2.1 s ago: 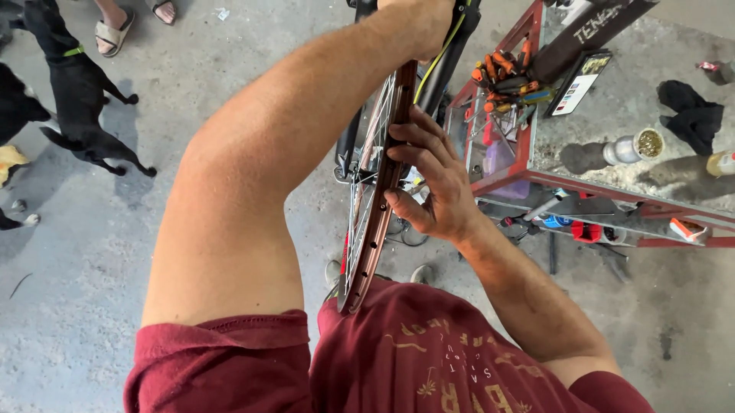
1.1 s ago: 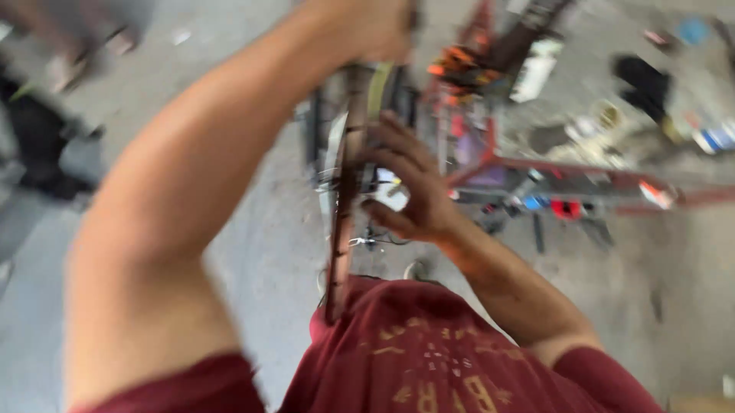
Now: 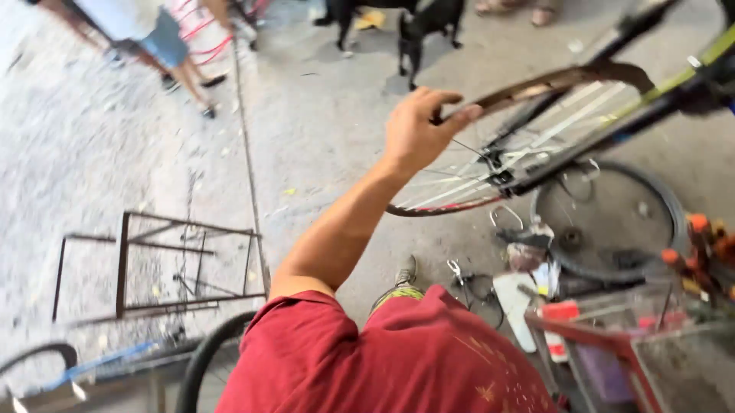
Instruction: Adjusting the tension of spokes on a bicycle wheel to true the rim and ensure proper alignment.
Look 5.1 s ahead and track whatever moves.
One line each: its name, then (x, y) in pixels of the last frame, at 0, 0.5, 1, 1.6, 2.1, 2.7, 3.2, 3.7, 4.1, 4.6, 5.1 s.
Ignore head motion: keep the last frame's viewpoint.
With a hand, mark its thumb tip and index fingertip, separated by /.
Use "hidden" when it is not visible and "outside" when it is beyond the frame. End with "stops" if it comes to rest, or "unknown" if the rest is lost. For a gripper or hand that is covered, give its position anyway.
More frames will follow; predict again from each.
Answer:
bicycle wheel with bare brown rim: (517, 143) (523, 145) (510, 135) (483, 142) (486, 152) (487, 143) (471, 117) (458, 118) (465, 118) (501, 360) (458, 172)
small round silver spoke wrench: (438, 117) (434, 135) (403, 162) (372, 189) (374, 173) (404, 169) (404, 164) (387, 153) (384, 157) (410, 223) (375, 144)
left hand: (476, 110)/(461, 98) (466, 124)/(455, 129) (444, 143)/(425, 159) (380, 203)/(390, 199) (377, 188)/(390, 195) (396, 175)/(415, 178) (401, 167)/(406, 167) (390, 162)/(385, 160) (390, 166)/(382, 163) (406, 226)/(405, 226) (380, 149)/(377, 152)

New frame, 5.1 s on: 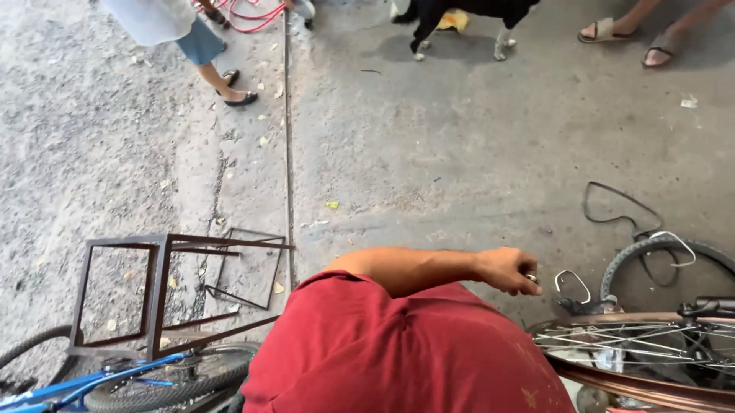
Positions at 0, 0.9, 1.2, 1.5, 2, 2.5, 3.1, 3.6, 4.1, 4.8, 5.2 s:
bicycle wheel with bare brown rim: (655, 358) outside outside outside outside outside outside outside outside outside outside
small round silver spoke wrench: (531, 276) (544, 303) (549, 308) (558, 309) (555, 313) (549, 307) (551, 306) (545, 302) (522, 265) (533, 293) (560, 306)
left hand: (543, 291)/(529, 285) (548, 323)/(534, 307) (552, 327)/(538, 312) (560, 331)/(543, 313) (558, 332)/(543, 315) (550, 326)/(537, 309) (552, 325)/(539, 310) (547, 318)/(535, 306) (530, 284)/(522, 277) (538, 313)/(525, 303) (575, 325)/(549, 315)
right hand: (534, 212)/(545, 196) (695, 410)/outside outside outside outside (699, 409)/outside (694, 407)/outside outside unknown

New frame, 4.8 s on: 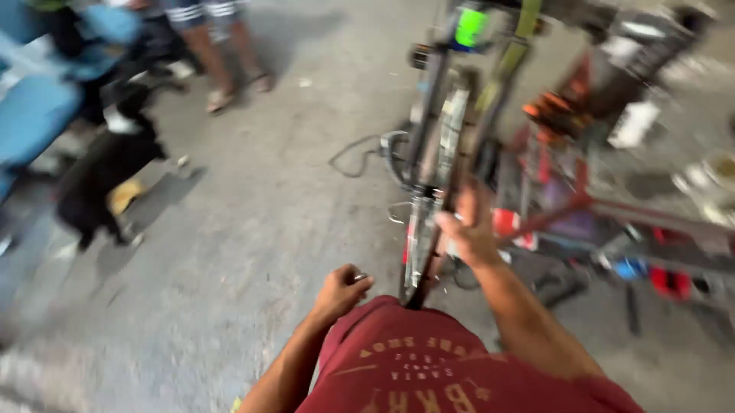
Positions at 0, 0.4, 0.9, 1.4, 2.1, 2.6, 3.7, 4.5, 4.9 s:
bicycle wheel with bare brown rim: (440, 189) (451, 185) (448, 193) (459, 178) (463, 168) (453, 172) (457, 171) (462, 174) (452, 167)
small round silver spoke wrench: (361, 278) (376, 264) (384, 262) (396, 226) (464, 181) (464, 174) (487, 178) (469, 185) (472, 184)
left hand: (376, 283)/(367, 286) (391, 262)/(382, 273) (395, 258)/(389, 268) (401, 226)/(398, 231) (470, 195)/(459, 175) (467, 188)/(466, 172) (488, 193)/(493, 167) (479, 199)/(475, 189) (475, 200)/(471, 192)
right hand: (436, 215)/(452, 196) (483, 184)/(482, 153) (468, 160)/(474, 137) (439, 219)/(454, 179) (464, 217)/(482, 179) (465, 219)/(487, 181) (478, 217)/(503, 185) (458, 220)/(494, 184) (468, 182)/(514, 146)

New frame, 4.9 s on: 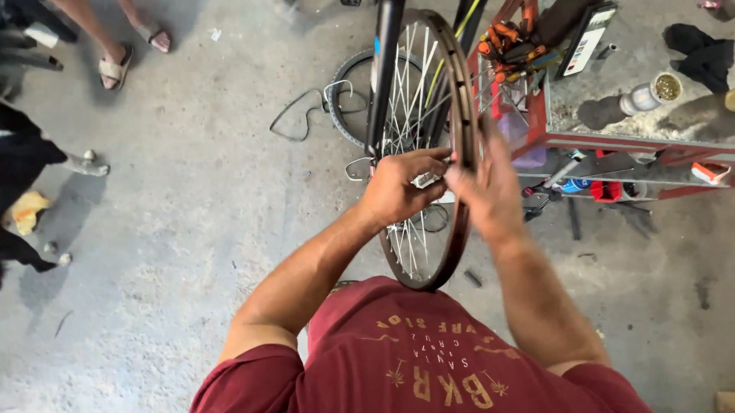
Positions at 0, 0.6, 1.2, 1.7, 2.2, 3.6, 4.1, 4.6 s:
bicycle wheel with bare brown rim: (423, 151) (406, 146) (418, 158) (413, 165) (409, 174) hidden (446, 155) (432, 149)
small round silver spoke wrench: (446, 164) (457, 125) (461, 127) (460, 126) (457, 130) hidden (464, 168) (471, 122)
left hand: (450, 181)/(446, 174) (462, 124)/(464, 109) (462, 135)/(460, 117) (464, 137)/(454, 122) (460, 145)/(450, 135) (465, 135)/(475, 101) (473, 185)/(462, 169) (482, 139)/(470, 110)
right hand: (447, 170)/(485, 115) (445, 166)/(454, 149) (462, 168)/(481, 126) (462, 165)/(469, 136) (459, 171)/(476, 121) unknown

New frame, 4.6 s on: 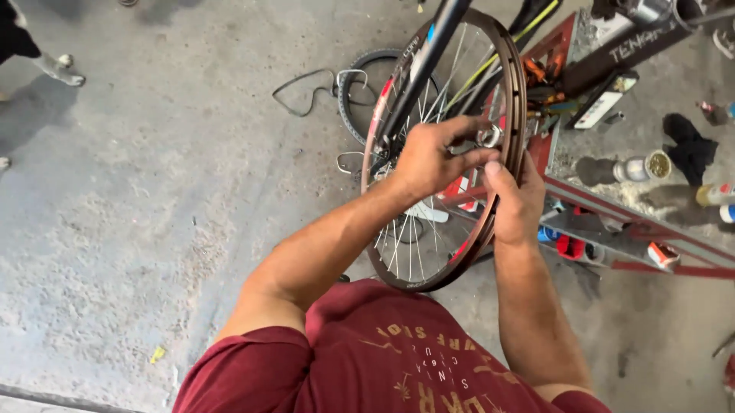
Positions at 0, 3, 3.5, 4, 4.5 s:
bicycle wheel with bare brown rim: (442, 151) (411, 178) (449, 147) (444, 145) (441, 162)
small round silver spoke wrench: (488, 135) hidden (493, 113) (502, 103) (504, 126)
left hand: (494, 155)/(491, 123) (471, 129)/(474, 119) (501, 136)/(495, 100) (508, 125)/(503, 93) (500, 146)/(510, 117)
right hand: (488, 161)/(493, 150) (413, 107)/(403, 57) (500, 180)/(519, 149) (491, 185)/(507, 152) (495, 183)/(514, 143)

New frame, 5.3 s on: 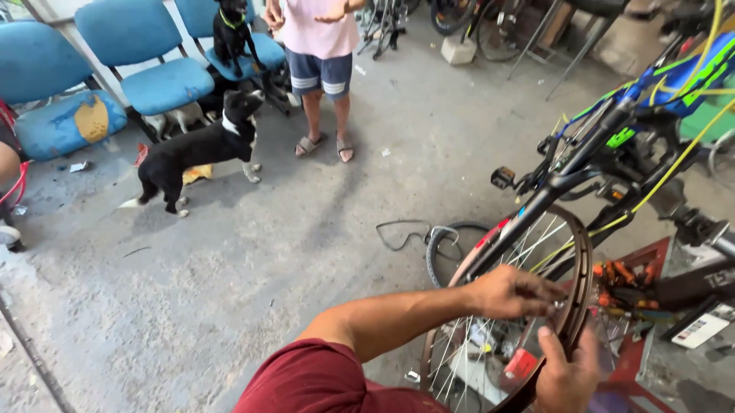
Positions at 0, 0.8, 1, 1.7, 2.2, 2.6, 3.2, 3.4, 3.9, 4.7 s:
bicycle wheel with bare brown rim: (503, 321) (499, 324) (497, 325) (506, 316) (524, 302) (521, 301) (516, 303) (514, 302) (513, 311) (514, 317)
small round silver spoke wrench: (558, 305) hidden hidden (558, 312) (538, 298) (566, 283) (571, 326) (568, 327) (555, 318) hidden
left hand: (549, 315)/(553, 314) (555, 303)/(569, 294) (553, 304)/(568, 295) (557, 309)/(572, 308) (541, 325)/(536, 305) (570, 305)/(570, 276) (569, 338)/(583, 315) (564, 342)/(570, 320) (558, 335)/(553, 319) (550, 332)/(562, 317)
right hand: (547, 331)/(565, 312) (538, 333)/(560, 310) (537, 328)/(561, 301) (541, 345)/(564, 322) (513, 360)/(553, 330) (517, 371)/(555, 338) (557, 334)/(592, 319) (558, 340)/(586, 328) (547, 339)/(580, 325) (525, 339)/(549, 330)

